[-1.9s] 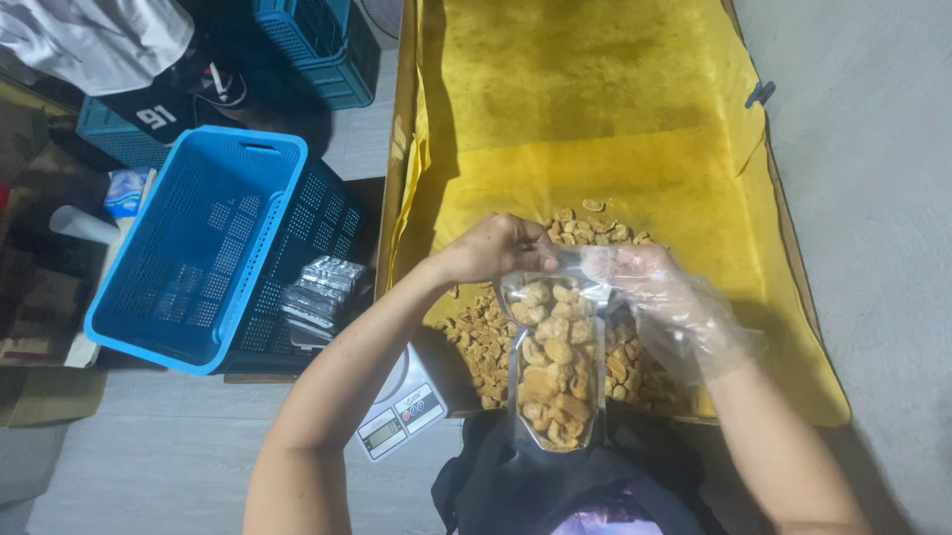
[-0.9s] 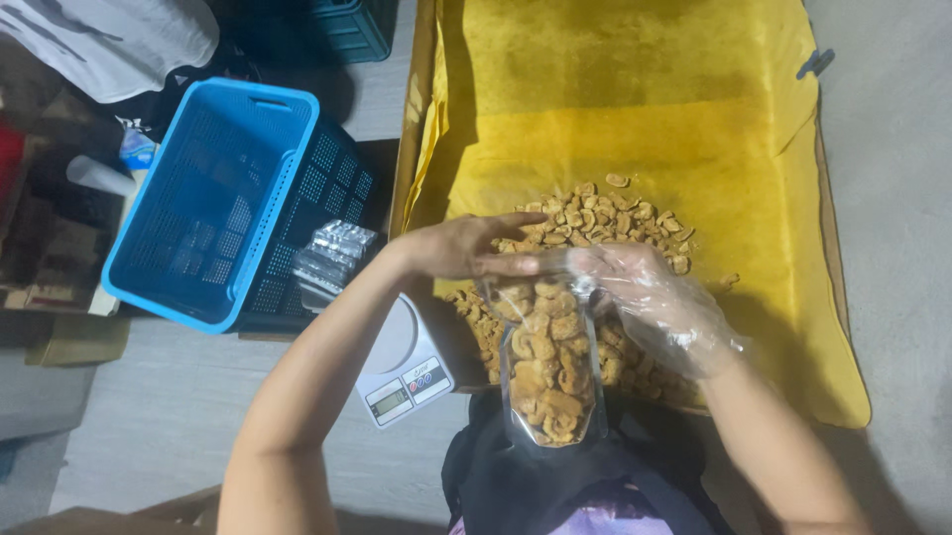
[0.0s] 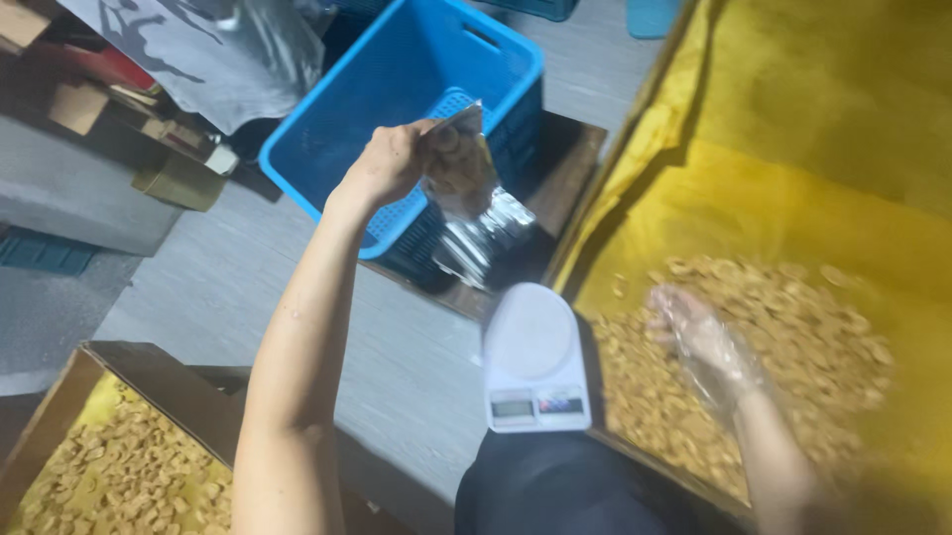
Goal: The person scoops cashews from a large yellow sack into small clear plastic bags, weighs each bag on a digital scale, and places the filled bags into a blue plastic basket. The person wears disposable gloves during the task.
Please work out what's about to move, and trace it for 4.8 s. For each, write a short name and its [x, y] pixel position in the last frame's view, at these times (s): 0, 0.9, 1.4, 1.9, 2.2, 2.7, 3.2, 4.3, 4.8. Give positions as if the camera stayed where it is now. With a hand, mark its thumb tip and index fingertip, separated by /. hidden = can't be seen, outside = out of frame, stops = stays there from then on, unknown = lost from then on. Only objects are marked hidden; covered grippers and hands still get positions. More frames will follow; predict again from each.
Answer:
clear and silver zip pouch: hidden hidden hidden hidden hidden [439, 264] [433, 260] [771, 349] [759, 368]
left hand: [427, 149]/[443, 125] [445, 228]/[442, 199] [420, 193]/[403, 187] [464, 226]/[430, 211] [434, 249]/[429, 256] [438, 244]/[445, 244] [426, 251]/[416, 257] [749, 362]/[736, 349] [734, 347]/[760, 351]
right hand: [660, 303]/[657, 294] [589, 301]/[606, 306] [609, 302]/[621, 307] [699, 388]/[706, 391] [698, 402]/[703, 397] [705, 394]/[725, 396] [717, 338]/[744, 330] [764, 373]/[756, 356] [753, 373]/[751, 360]

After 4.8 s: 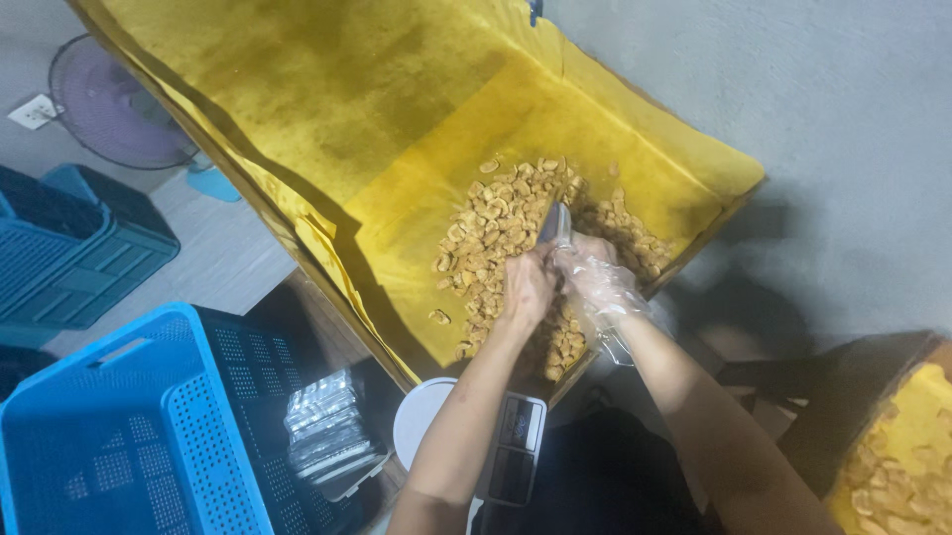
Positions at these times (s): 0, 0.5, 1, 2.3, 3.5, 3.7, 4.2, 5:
clear and silver zip pouch: [562, 253] [589, 231] [543, 201] [560, 179] [443, 253] [446, 248] [485, 240] [565, 187]
left hand: [541, 262]/[550, 245] [550, 250]/[521, 204] [482, 233]/[459, 227] [478, 225]/[486, 231] [439, 282]/[416, 245] [443, 275]/[419, 240] [487, 267]/[458, 229] [582, 198]/[531, 176]
right hand: [564, 258]/[555, 255] [575, 201]/[574, 213] [604, 171]/[591, 161] [610, 125]/[600, 129] [543, 265]/[522, 256] [548, 256]/[529, 250] [570, 247]/[544, 248] [619, 76]/[581, 86]

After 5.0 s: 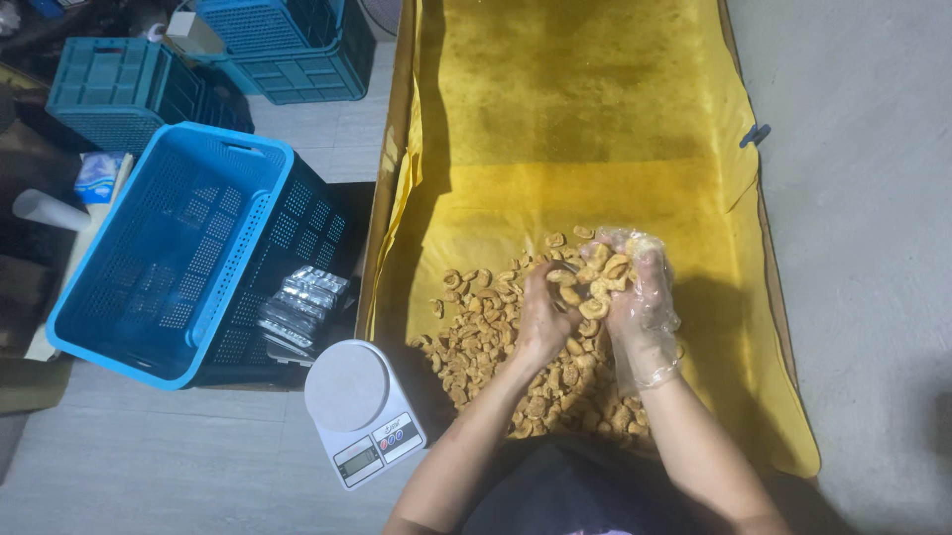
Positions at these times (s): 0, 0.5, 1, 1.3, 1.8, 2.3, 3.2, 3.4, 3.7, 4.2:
clear and silver zip pouch: [565, 294] [575, 297] [522, 283] [486, 302] [495, 304] [578, 297] [505, 306] [492, 310] [481, 301] [522, 295]
left hand: [570, 315]/[550, 262] [572, 322]/[567, 266] [518, 307]/[516, 261] [477, 325]/[468, 272] [488, 333]/[477, 278] [585, 316]/[566, 264] [501, 311]/[502, 277] [498, 312]/[492, 280] [491, 307]/[485, 282] [527, 307]/[515, 269]
right hand: [648, 251]/[627, 231] [653, 245]/[604, 258] [600, 272]/[639, 244] [591, 343]/[592, 291] [576, 332]/[579, 305] [656, 252]/[627, 220] [615, 305]/[609, 284] [587, 301]/[592, 259] [586, 321]/[565, 283] [596, 315]/[601, 285]

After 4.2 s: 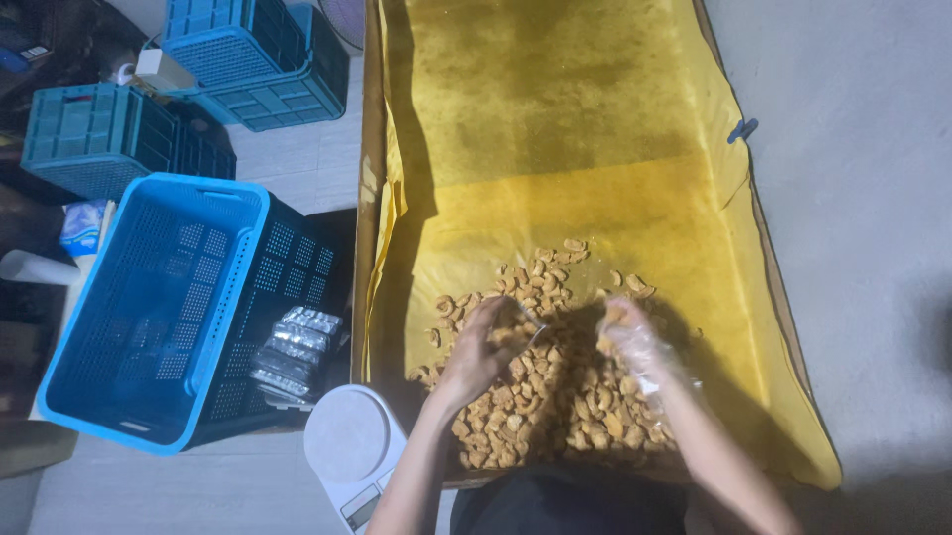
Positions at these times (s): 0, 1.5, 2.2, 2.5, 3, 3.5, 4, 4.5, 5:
clear and silver zip pouch: [516, 327] [560, 345] [436, 384] [329, 447] [294, 491] [294, 485] [337, 387] [475, 300] [494, 307]
left hand: [522, 341]/[506, 299] [535, 352]/[554, 316] [408, 401]/[408, 361] [274, 482]/[268, 436] [223, 510]/[211, 483] [282, 522]/[232, 489] [293, 386]/[281, 368] [425, 277]/[419, 273] [456, 270]/[427, 253]
right hand: [596, 333]/[598, 299] [672, 298]/[666, 290] [587, 336]/[588, 307] [542, 357]/[540, 329] [524, 376]/[524, 343] [529, 375]/[531, 343] [528, 385]/[526, 354] [560, 331]/[517, 314] [583, 336]/[542, 290]

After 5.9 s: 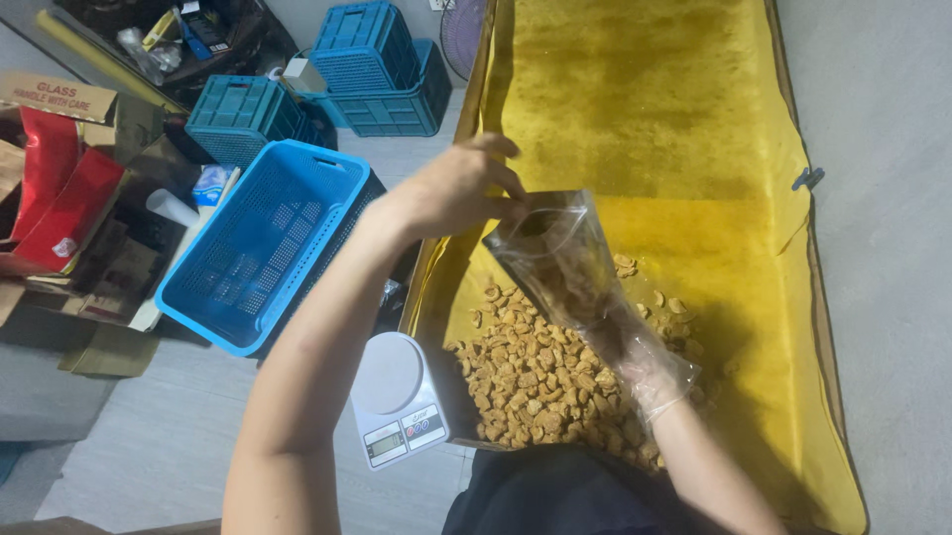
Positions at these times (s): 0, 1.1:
left hand: [523, 214]/[528, 200] [526, 236]/[525, 214]
right hand: [601, 279]/[582, 257] [584, 300]/[554, 274]

